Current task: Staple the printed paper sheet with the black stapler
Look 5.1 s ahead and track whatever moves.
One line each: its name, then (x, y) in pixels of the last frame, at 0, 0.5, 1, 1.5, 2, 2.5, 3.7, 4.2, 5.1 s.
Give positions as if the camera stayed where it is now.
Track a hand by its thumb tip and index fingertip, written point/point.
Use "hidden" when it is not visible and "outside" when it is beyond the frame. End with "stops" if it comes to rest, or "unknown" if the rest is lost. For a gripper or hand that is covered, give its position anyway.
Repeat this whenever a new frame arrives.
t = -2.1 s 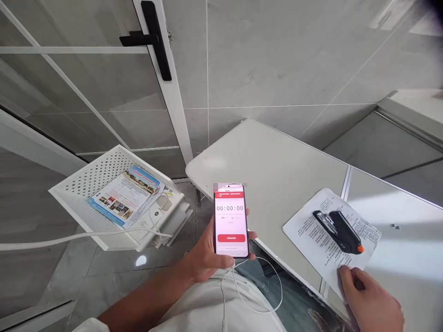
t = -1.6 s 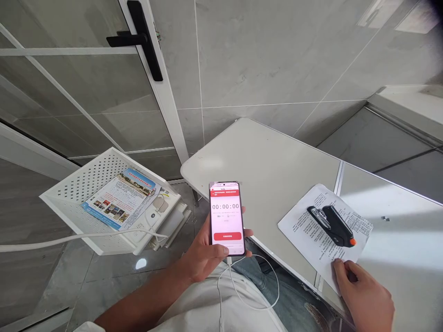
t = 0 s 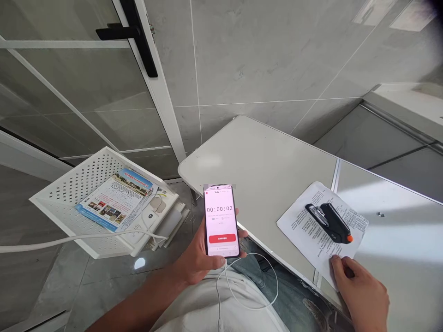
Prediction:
smartphone with white cable: (221, 221) (211, 225) (201, 230) (196, 231) (198, 232) (201, 230) (198, 223) (200, 223) (245, 224)
left hand: (230, 264)/(221, 205) (211, 242)/(210, 206) (203, 240)/(203, 214) (197, 240)/(200, 215) (196, 251)/(200, 216) (199, 253)/(203, 215) (191, 228)/(200, 208) (192, 230)/(203, 205) (226, 215)/(251, 204)
right hand: (333, 258)/(338, 273) (345, 254)/(348, 269) (212, 211)/(213, 202) (200, 212)/(200, 199) (202, 212)/(201, 200) (200, 205)/(203, 199) (224, 203)/(219, 197) (296, 238)/(301, 237) (323, 222)/(329, 216)

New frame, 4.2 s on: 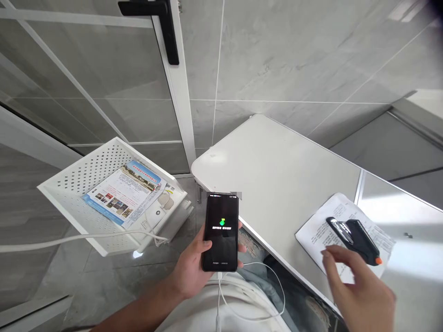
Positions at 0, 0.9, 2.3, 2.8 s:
smartphone with white cable: (221, 231) (282, 244) (264, 251) (258, 245)
black stapler with orange button: (355, 240) (350, 232) (327, 216) (327, 215)
printed paper sheet: (344, 244) (340, 245) (316, 229) (315, 226)
left hand: (214, 240)/(223, 211) (260, 231)/(288, 219) (250, 241)/(274, 219) (249, 235)/(263, 208)
right hand: (324, 257)/(327, 254) (346, 237)/(351, 231) (325, 222)/(324, 213) (325, 222)/(324, 213)

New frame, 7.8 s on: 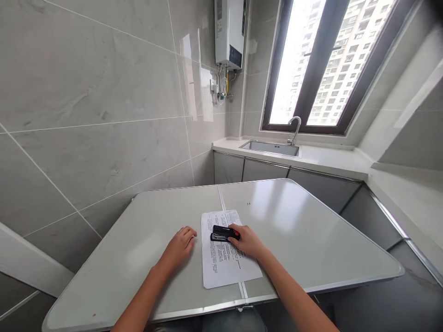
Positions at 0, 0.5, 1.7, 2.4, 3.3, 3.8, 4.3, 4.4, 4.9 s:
left hand: (195, 240)/(197, 240) (198, 232)/(200, 230) (206, 245)/(208, 234) (204, 243)/(207, 233) (206, 247)/(209, 235) (207, 249)/(209, 236) stops
right hand: (231, 238)/(229, 233) (222, 244)/(219, 233) (232, 248)/(230, 238) (228, 246)/(228, 238) (230, 244)/(228, 236) (234, 241)/(232, 232) (231, 239)/(231, 235) (231, 240)/(230, 235) (240, 233)/(234, 232)

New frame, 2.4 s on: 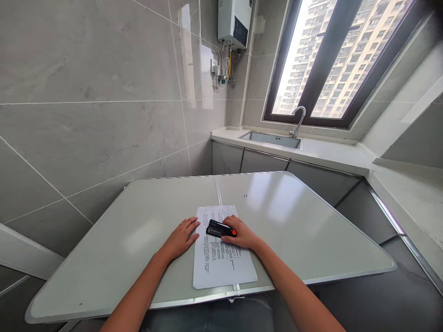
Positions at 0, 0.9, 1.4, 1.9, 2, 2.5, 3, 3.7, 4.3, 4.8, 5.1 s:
left hand: (197, 234)/(202, 223) (200, 238)/(203, 226) (201, 239)/(204, 227) (205, 240)/(207, 226) (204, 240)/(208, 226) (204, 240)/(207, 226) (204, 240)/(207, 227) (204, 240)/(207, 225) (202, 231)/(206, 228) (203, 233)/(206, 231) (205, 234)/(206, 233)
right hand: (222, 237)/(223, 229) (225, 235)/(222, 227) (229, 232)/(227, 223) (226, 230)/(226, 226) (225, 231)/(225, 226) (236, 224)/(229, 223) (238, 226)/(228, 223) (236, 225)/(226, 223) (235, 224)/(226, 224) (225, 232)/(222, 226) (223, 235)/(219, 228)

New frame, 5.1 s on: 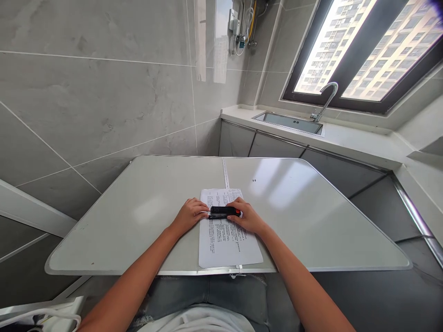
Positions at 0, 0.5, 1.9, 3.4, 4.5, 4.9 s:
black stapler with orange button: (224, 212) (227, 211) (246, 199) stops
printed paper sheet: (227, 228) (227, 228) (220, 222) (220, 207) stops
left hand: (209, 214)/(210, 213) (209, 214)/(209, 214) (232, 225)/(238, 208) (233, 221)/(240, 204) (234, 221)/(240, 203) unknown
right hand: (228, 217)/(225, 209) (233, 213)/(230, 206) (248, 201)/(241, 192) (244, 200)/(237, 194) stops

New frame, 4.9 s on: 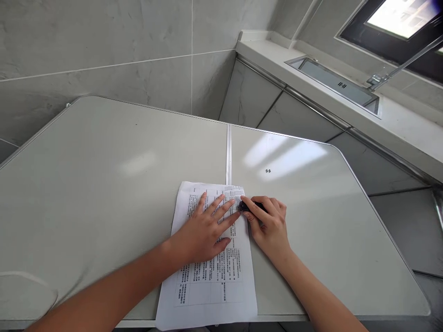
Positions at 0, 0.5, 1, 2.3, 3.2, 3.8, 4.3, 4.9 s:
black stapler with orange button: (251, 207) (250, 207) (263, 205) (269, 261) (260, 264) stops
printed paper sheet: (209, 254) (210, 254) (209, 254) (266, 257) (246, 241) (245, 243) (246, 234) (200, 244)
right hand: (250, 210)/(240, 197) (248, 211)/(238, 199) (265, 206)/(256, 192) (274, 234)/(269, 234) (242, 184)/(241, 171) (256, 177)/(255, 169) (264, 182)/(253, 180) (212, 174)/(202, 174)

